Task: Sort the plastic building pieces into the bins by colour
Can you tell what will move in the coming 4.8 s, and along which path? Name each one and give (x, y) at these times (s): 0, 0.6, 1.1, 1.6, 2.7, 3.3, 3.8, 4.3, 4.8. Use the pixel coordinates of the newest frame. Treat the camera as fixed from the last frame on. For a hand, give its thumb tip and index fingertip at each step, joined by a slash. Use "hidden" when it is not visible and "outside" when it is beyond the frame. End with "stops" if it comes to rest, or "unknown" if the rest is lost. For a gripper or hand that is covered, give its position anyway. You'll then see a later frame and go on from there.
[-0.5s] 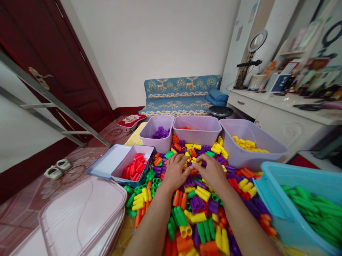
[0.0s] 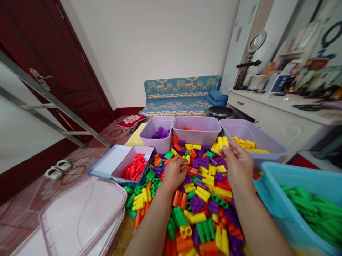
purple plastic tube piece: hidden hidden (191, 164) (188, 164) (164, 132) hidden hidden hidden hidden
orange plastic tube piece: hidden hidden hidden hidden hidden (190, 169) (193, 160) (193, 162) (171, 148)
left hand: (186, 167)/(189, 162) (193, 172)/(193, 161) (191, 172)/(193, 159) (194, 168)/(192, 160) (171, 138)/(162, 129) unknown
right hand: (224, 147)/(226, 142) (202, 171)/(195, 157) (199, 171)/(194, 159) (195, 163)/(193, 158) (195, 160)/(193, 159) (195, 173)/(191, 167) (197, 160)/(198, 161) (195, 163)/(193, 160) (199, 158)/(197, 157)

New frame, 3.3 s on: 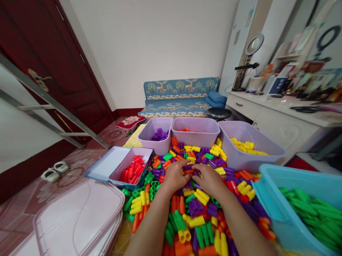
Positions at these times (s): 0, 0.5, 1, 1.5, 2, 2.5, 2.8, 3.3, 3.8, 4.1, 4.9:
orange plastic tube piece: (189, 171) (191, 163) (191, 165) (169, 150) (171, 149) (192, 166) (200, 179) hidden hidden hidden hidden
right hand: (194, 176)/(190, 170) (196, 163)/(196, 163) (194, 165)/(192, 162) (198, 160)/(195, 159) (194, 162)/(193, 157) (196, 163)/(194, 161) (200, 171)/(198, 170) (207, 164)/(206, 159) (194, 174)/(190, 160) (194, 163)/(191, 162) (195, 171)/(189, 159)

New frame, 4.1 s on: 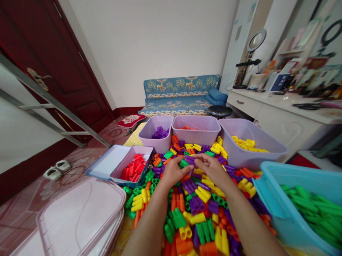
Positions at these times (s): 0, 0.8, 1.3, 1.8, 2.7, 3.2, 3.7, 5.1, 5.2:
yellow plastic tube pieces: hidden hidden (194, 163) (234, 141) hidden hidden hidden hidden hidden
yellow plastic tube piece: hidden hidden hidden hidden hidden (196, 165) (199, 163) (202, 165) (209, 159)
yellow plastic tube piece: hidden hidden hidden hidden hidden hidden (189, 164) (183, 156) (183, 155)
left hand: (192, 167)/(190, 163) (191, 173)/(190, 156) (186, 169)/(190, 154) (185, 170)/(193, 162) (192, 174)/(192, 159) (191, 169)/(191, 155) (186, 161)/(185, 152) (185, 157)/(185, 155) (184, 157)/(184, 154)
right hand: (195, 161)/(192, 159) (196, 169)/(190, 157) (193, 164)/(190, 158) (231, 145)/(233, 144) (199, 171)/(199, 163) (194, 173)/(192, 155) (192, 169)/(191, 152) (198, 166)/(196, 159) (205, 160)/(203, 156)

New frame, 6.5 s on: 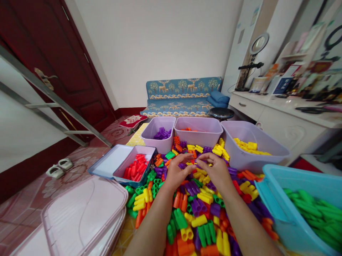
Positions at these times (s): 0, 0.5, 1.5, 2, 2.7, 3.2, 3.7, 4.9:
left hand: (195, 165)/(193, 156) (191, 162)/(192, 157) (179, 149)/(181, 144) (195, 175)/(188, 163) (195, 172)/(192, 152) (197, 172)/(194, 151) (193, 164)/(195, 160) (179, 168)/(184, 160)
right hand: (196, 161)/(198, 160) (198, 161)/(196, 157) (200, 160)/(197, 159) (204, 173)/(208, 172) (195, 170)/(192, 154) (198, 166)/(195, 152) (195, 170)/(189, 155) (202, 170)/(200, 166)

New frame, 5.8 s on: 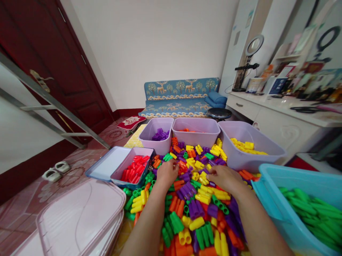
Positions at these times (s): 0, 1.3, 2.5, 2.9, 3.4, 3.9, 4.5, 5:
red plastic tube piece: (182, 168) (186, 162) hidden hidden hidden hidden hidden hidden
orange plastic tube piece: hidden hidden (182, 166) (187, 164) (200, 179) (188, 130) stops
purple plastic tube piece: hidden hidden hidden hidden hidden hidden (190, 171) (188, 164)
left hand: (178, 165)/(177, 163) (189, 165)/(191, 161) (184, 174)/(185, 166) (190, 165)/(188, 163) (185, 162)/(184, 162) (185, 168)/(184, 163) (187, 176)/(192, 166) (192, 174)/(190, 155)
right hand: (208, 175)/(209, 176) (193, 167)/(192, 159) (197, 163)/(196, 158) (191, 165)/(189, 159) (199, 170)/(196, 167) (207, 159)/(207, 152) (195, 177)/(187, 164) (194, 165)/(193, 158)

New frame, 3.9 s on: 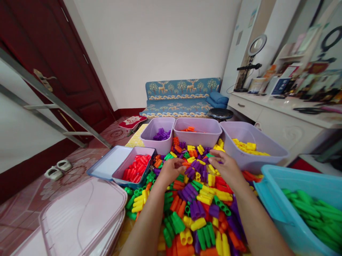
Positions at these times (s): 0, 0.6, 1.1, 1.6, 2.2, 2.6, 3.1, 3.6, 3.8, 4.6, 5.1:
purple plastic tube piece: hidden (191, 171) (190, 164) (184, 172) hidden hidden hidden hidden hidden hidden hidden
purple plastic tube pieces: hidden hidden hidden hidden hidden hidden (186, 163) (192, 164) (193, 163) (189, 174) hidden
left hand: (186, 168)/(185, 163) (188, 176)/(193, 166) (194, 174)/(191, 155) (185, 175)/(189, 171) (180, 160)/(179, 154) (186, 177)/(185, 162) (189, 171)/(188, 155) (191, 164)/(188, 162) (190, 164)/(187, 162) (188, 177)/(188, 176) (178, 156)/(174, 146)
right hand: (209, 159)/(208, 152) (197, 177)/(188, 164) (196, 165)/(195, 158) (192, 170)/(191, 167) (201, 168)/(199, 166) (203, 180)/(196, 165) (196, 178)/(188, 160) (189, 170)/(188, 168) (190, 169)/(189, 162) (194, 166)/(192, 161) (196, 165)/(195, 162)

